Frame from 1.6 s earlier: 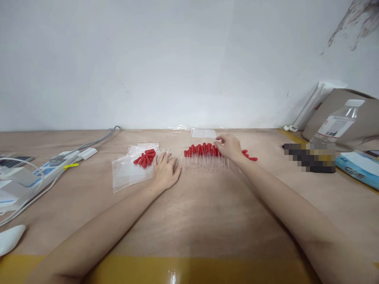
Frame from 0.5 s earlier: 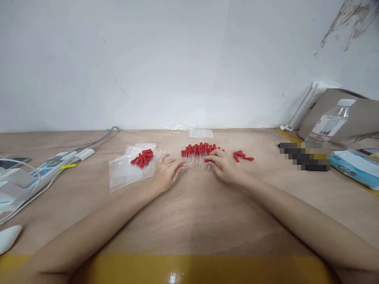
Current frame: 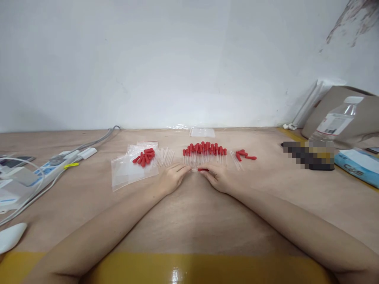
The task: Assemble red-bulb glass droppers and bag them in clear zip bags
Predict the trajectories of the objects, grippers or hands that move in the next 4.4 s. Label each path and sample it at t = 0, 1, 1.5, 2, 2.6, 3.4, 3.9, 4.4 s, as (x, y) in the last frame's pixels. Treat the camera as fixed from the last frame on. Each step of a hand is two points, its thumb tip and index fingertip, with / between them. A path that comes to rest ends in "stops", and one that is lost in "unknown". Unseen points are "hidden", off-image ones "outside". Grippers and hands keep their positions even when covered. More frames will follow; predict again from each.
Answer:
red rubber bulb: (203, 170) (203, 173) (205, 175) (203, 174) (223, 137) hidden hidden hidden
clear glass dropper tube: (191, 170) (194, 173) (195, 175) (195, 174) (217, 149) hidden hidden hidden
red rubber bulb: (239, 157) (239, 157) (239, 157) (239, 157) (239, 157) (239, 157) (241, 152) (212, 160)
left hand: (188, 172)/(193, 169) (192, 176)/(199, 172) (193, 176)/(193, 175) (194, 176)/(195, 175) (177, 164)/(175, 158) (176, 159)/(172, 156) (175, 154)/(172, 154) (185, 171)/(190, 167)
right hand: (203, 172)/(197, 169) (202, 175)/(197, 174) (205, 177)/(200, 175) (201, 176)/(197, 175) (219, 132)/(218, 130) (239, 153)/(244, 156) (238, 152)/(244, 160) (212, 163)/(209, 158)

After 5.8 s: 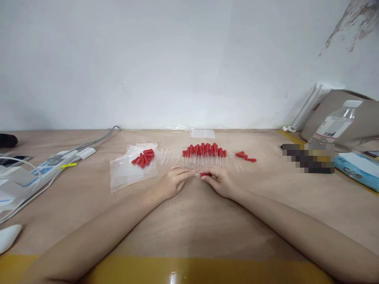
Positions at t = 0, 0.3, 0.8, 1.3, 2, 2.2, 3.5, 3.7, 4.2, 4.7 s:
red rubber bulb: (205, 174) (206, 176) (206, 176) (205, 179) (208, 142) (196, 144) hidden hidden hidden hidden
clear glass dropper tube: (194, 174) (195, 177) (194, 177) (195, 179) (203, 153) (194, 157) hidden hidden hidden hidden
red rubber bulb: (251, 159) (251, 159) (251, 159) (251, 159) (251, 159) (251, 159) (253, 159) (226, 156) (202, 170) (204, 172)
clear glass dropper tube: hidden hidden hidden hidden hidden hidden hidden (184, 166) (190, 170) (193, 173)
left hand: (187, 176)/(197, 173) (187, 179)/(199, 175) (191, 178)/(195, 174) (193, 181)/(194, 181) (172, 162)/(169, 158) (173, 163)/(170, 160) (175, 158)/(175, 159) (184, 169)/(187, 167) (187, 173)/(191, 172) (187, 176)/(195, 172)
right hand: (203, 177)/(198, 175) (202, 179)/(200, 179) (202, 179)/(201, 178) (202, 182)/(200, 181) (205, 135)/(205, 141) (193, 140)/(195, 145) (248, 162)/(249, 161) (225, 160)/(222, 158) (202, 173)/(198, 171) (202, 174)/(198, 173)

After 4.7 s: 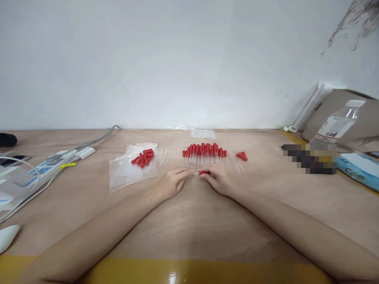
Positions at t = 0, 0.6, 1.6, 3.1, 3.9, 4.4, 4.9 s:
red rubber bulb: (204, 173) (205, 174) (212, 159) hidden hidden hidden hidden
red rubber bulb: hidden hidden hidden (245, 152) (217, 160) (204, 173) (205, 174)
left hand: (187, 176)/(195, 173) (189, 177)/(196, 173) (184, 168)/(186, 162) (172, 154)/(168, 152) (178, 154)/(178, 154) (192, 173)/(196, 172) (194, 176)/(200, 174)
right hand: (203, 175)/(199, 174) (202, 177)/(200, 176) (205, 161)/(205, 157) (242, 152)/(243, 151) (217, 161)/(217, 161) (204, 174)/(199, 172) (203, 177)/(200, 176)

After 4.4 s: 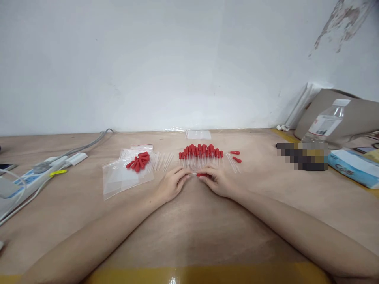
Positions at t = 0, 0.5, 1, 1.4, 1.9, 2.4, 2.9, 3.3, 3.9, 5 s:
red rubber bulb: (201, 174) (202, 176) (203, 178) (206, 177) (202, 180) (213, 141) (209, 143) hidden hidden hidden
clear glass dropper tube: (191, 174) (192, 177) (193, 179) (194, 179) (193, 180) (203, 152) (204, 155) hidden hidden hidden
red rubber bulb: (235, 152) (235, 152) (235, 152) (235, 152) (235, 152) (235, 152) (235, 152) (235, 151) (231, 142) (209, 175)
left hand: (188, 176)/(193, 174) (191, 179)/(197, 176) (192, 181)/(198, 178) (190, 180)/(192, 179) (191, 182)/(195, 180) (170, 161)/(168, 160) (172, 164)/(168, 164) (177, 159)/(172, 159) (172, 155)/(169, 157) (193, 178)/(200, 175)
right hand: (202, 176)/(196, 174) (200, 179)/(197, 178) (199, 182)/(198, 181) (203, 180)/(201, 180) (199, 182)/(195, 181) (209, 135)/(210, 136) (205, 139)/(208, 138) (237, 151)/(235, 149) (227, 147)/(226, 142) (206, 178)/(202, 179)

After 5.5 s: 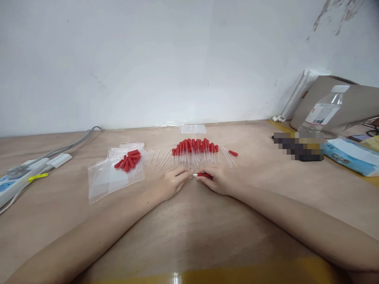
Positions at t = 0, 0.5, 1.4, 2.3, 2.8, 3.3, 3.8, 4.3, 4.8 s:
red rubber bulb: (204, 175) (201, 173) (224, 140) hidden hidden hidden hidden hidden hidden
clear glass dropper tube: (191, 175) (190, 173) (213, 149) hidden hidden hidden hidden hidden hidden
red rubber bulb: (233, 153) (233, 153) (233, 153) (238, 144) (208, 165) (207, 169) (209, 172) (206, 170) (212, 130)
clear glass dropper tube: hidden hidden hidden (161, 155) (192, 167) (195, 169) (196, 173) (195, 171) (207, 146)
left hand: (189, 178)/(195, 174) (190, 176)/(196, 172) (167, 158)/(162, 160) (160, 155)/(161, 155) (186, 170)/(190, 168) (185, 172)/(194, 168) (184, 175)/(196, 172) (188, 174)/(197, 169) (167, 156)/(160, 156)
right hand: (198, 178)/(196, 178) (196, 175)/(192, 175) (219, 142)/(221, 143) (232, 147)/(232, 147) (207, 168)/(201, 166) (205, 171)/(201, 171) (204, 176)/(202, 175) (202, 172)/(198, 172) (206, 133)/(208, 132)

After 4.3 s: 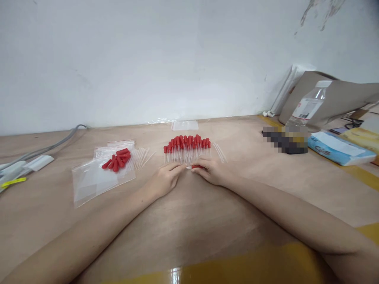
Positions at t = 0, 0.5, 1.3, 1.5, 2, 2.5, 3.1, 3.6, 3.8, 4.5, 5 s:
red rubber bulb: (197, 167) (203, 127) hidden hidden hidden hidden hidden hidden hidden hidden hidden
clear glass dropper tube: (187, 168) (198, 143) hidden hidden hidden hidden hidden hidden hidden hidden hidden
clear zip bag with red bulbs: (117, 163) (117, 163) (117, 163) (117, 163) (117, 163) (121, 169) (140, 173) (140, 173) (139, 173) (135, 172) (135, 172)
red rubber bulb: hidden hidden hidden hidden hidden hidden hidden (135, 153) (135, 149) (177, 164) (179, 167)
clear glass dropper tube: hidden hidden (220, 152) (220, 152) (220, 152) (220, 152) (220, 152) (220, 152) (221, 152) (194, 161) (193, 164)
left hand: (180, 172)/(189, 166) (158, 154)/(151, 154) (151, 153)/(147, 153) (150, 151)/(149, 149) (153, 152)/(151, 150) (132, 151)/(128, 152) (142, 153)/(142, 157) (144, 155)/(140, 155) (143, 149)/(141, 151) (181, 168)/(180, 163) (182, 171)/(177, 168)
right hand: (194, 170)/(190, 169) (197, 130)/(200, 129) (218, 152)/(225, 153) (216, 152)/(223, 154) (217, 152)/(224, 154) (218, 151)/(224, 153) (218, 151)/(225, 152) (217, 150)/(224, 153) (218, 149)/(224, 152) (198, 164)/(196, 164) (196, 167)/(195, 167)

